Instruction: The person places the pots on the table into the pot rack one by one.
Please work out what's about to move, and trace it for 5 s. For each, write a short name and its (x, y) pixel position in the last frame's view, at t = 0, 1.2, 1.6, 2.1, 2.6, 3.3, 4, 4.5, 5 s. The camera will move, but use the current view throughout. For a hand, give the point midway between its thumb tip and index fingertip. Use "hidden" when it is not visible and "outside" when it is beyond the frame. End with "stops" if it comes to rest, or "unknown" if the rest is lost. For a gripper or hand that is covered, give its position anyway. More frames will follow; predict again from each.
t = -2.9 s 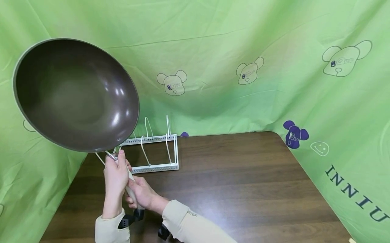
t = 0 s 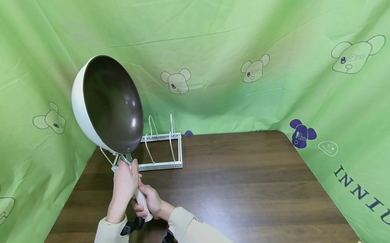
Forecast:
white wok with dark interior: (108, 106) (120, 111) (124, 113) (127, 116) (130, 118) (135, 124) (138, 128) stops
left hand: (143, 162) (150, 164) (152, 165) (154, 167) (155, 168) (156, 172) (157, 175) stops
right hand: (147, 192) (152, 193) (153, 193) (154, 194) (155, 195) (156, 198) (156, 201) stops

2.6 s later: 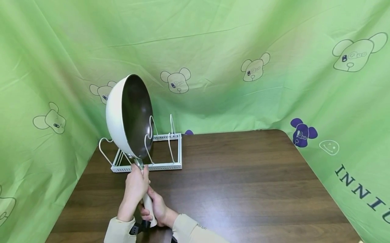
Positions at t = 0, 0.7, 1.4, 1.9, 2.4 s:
white wok with dark interior: (130, 118) (135, 124) (138, 128) stops
left hand: (155, 168) (156, 172) (157, 175) stops
right hand: (155, 195) (156, 198) (156, 201) stops

